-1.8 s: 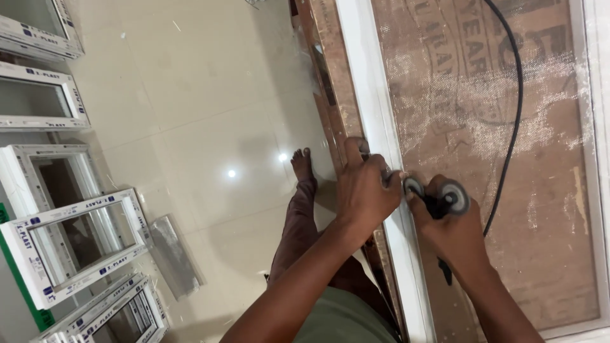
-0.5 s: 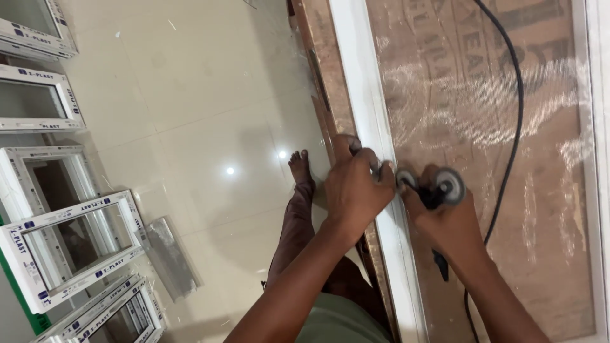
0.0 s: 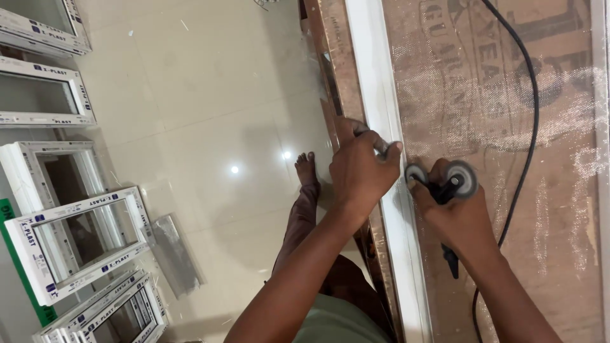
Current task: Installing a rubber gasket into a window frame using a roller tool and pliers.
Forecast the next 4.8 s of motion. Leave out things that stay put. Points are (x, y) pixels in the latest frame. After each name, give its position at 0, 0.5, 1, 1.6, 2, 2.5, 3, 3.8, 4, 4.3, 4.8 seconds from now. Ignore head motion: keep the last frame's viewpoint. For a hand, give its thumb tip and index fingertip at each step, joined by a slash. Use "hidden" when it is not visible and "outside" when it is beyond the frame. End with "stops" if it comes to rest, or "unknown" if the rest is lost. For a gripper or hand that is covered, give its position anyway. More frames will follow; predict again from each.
black two-wheeled roller tool: (441, 193) (434, 169) (437, 170) (440, 140) (450, 175) (488, 255) outside outside outside outside outside
black rubber gasket cord: (536, 114) (536, 114) (536, 114) (536, 114) (536, 114) (536, 114) (536, 114) (472, 222) (473, 215) (472, 206) (456, 182)
left hand: (399, 146)/(379, 156) (397, 146)/(378, 155) (399, 127)/(383, 132) (397, 126)/(378, 132) (396, 124)/(379, 132) (392, 117)/(377, 128) (390, 114)/(362, 99) outside (454, 341)/(464, 326) (451, 335)/(455, 323) outside
right hand: (414, 184)/(431, 194) (411, 165)/(427, 173) (410, 163)/(428, 173) (410, 135)/(426, 145) (417, 165)/(431, 176) (450, 242)/(457, 246) outside outside outside outside outside

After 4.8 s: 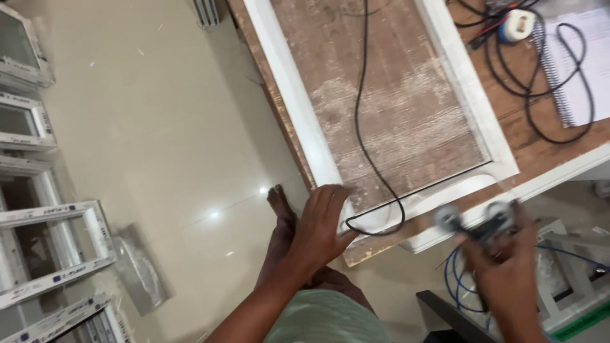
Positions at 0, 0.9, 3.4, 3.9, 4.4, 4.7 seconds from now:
black two-wheeled roller tool: (479, 233) (485, 150) stops
green-handled long-nose pliers: hidden hidden outside outside (436, 8) (458, 184)
left hand: (356, 231)/(351, 190) (351, 226)/(334, 174) unknown
right hand: (459, 242)/(511, 208) (502, 120)/(517, 103) outside outside unknown

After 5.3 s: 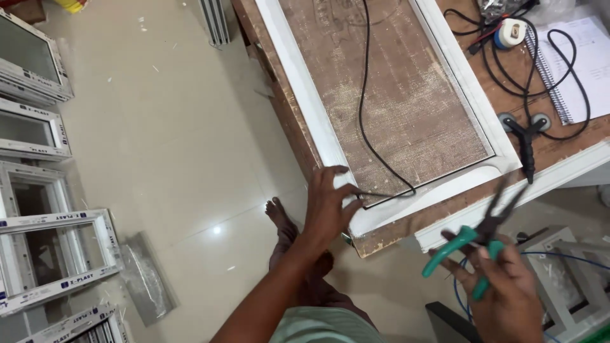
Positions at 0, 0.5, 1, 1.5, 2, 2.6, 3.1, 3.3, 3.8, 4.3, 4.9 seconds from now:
green-handled long-nose pliers: (481, 233) (421, 252) (400, 245) (406, 235) (405, 227) (404, 249) (403, 246) (403, 247) (398, 232) (403, 245) (397, 234)
left hand: (362, 205)/(359, 198) (365, 200)/(321, 156) (366, 196)/(318, 158) (371, 208)/(322, 160) (365, 206)/(316, 160) (369, 209)/(319, 162) (366, 208)/(318, 164) (365, 208)/(318, 166) (366, 208)/(323, 171) stops
right hand: (480, 246)/(470, 233) (409, 269)/(423, 235) (390, 263)/(397, 243) (401, 251)/(400, 237) (414, 248)/(410, 235) (401, 266)/(404, 244) (397, 264)/(402, 244) (397, 264)/(403, 246) (396, 250)/(394, 237) (402, 267)/(405, 244) (394, 251)/(392, 231)

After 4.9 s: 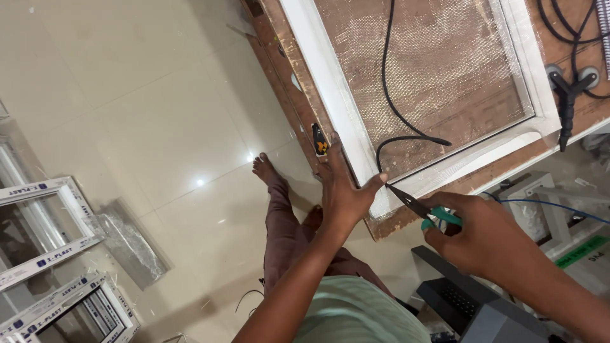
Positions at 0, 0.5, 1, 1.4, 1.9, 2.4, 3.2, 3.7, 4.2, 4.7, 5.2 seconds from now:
black two-wheeled roller tool: (569, 93) (569, 93) (569, 93) (569, 93) (569, 93) (569, 93) (569, 93) (569, 93) (569, 93) (558, 100) (549, 126)
green-handled long-nose pliers: (428, 213) (406, 205) (419, 217) (419, 215) (422, 226) (424, 219) (424, 197) (547, 175) (585, 48) (590, 35) (590, 35)
black rubber gasket cord: (383, 69) (383, 69) (383, 69) (383, 69) (383, 69) (383, 69) (383, 69) (383, 69) (394, 38) outside (305, 11)
left hand: (385, 177)/(336, 141) (387, 178)/(339, 136) (384, 179)/(343, 143) (386, 182)/(335, 139) (380, 174)/(335, 139) (378, 172)/(330, 139) (380, 175)/(335, 139) (378, 173)/(333, 133) (379, 152)/(381, 147) outside/(330, 3) outside
right hand: (425, 234)/(420, 208) (428, 238)/(416, 204) (432, 254)/(437, 223) (425, 240)/(424, 214) (418, 246)/(417, 214) (416, 239)/(415, 213) (415, 216)/(412, 206) (527, 201)/(547, 176) (553, 76)/(588, 58) (546, 131)/(561, 124) unknown

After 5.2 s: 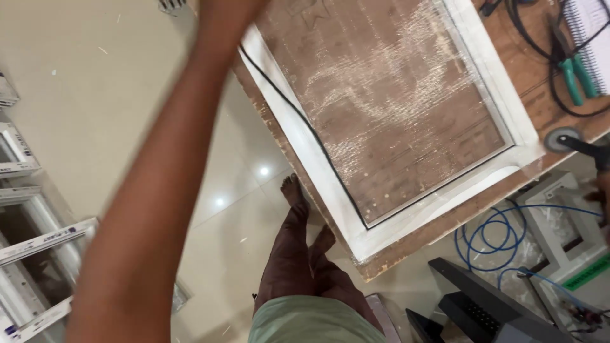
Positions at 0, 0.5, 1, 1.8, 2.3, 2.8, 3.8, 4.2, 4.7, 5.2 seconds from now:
black two-wheeled roller tool: (530, 169) (493, 259) (471, 302) (379, 256) (376, 256) (374, 254) (364, 250) (356, 255) (359, 249) (354, 244)
black rubber gasket cord: (262, 71) (242, 90) (239, 140) stops
left hand: outside (326, 159)/(279, 136) (344, 201)/(295, 171) (352, 215)/(305, 175) (346, 214)/(297, 177) (345, 221)/(299, 182) (335, 194)/(292, 163) (331, 194)/(288, 162) stops

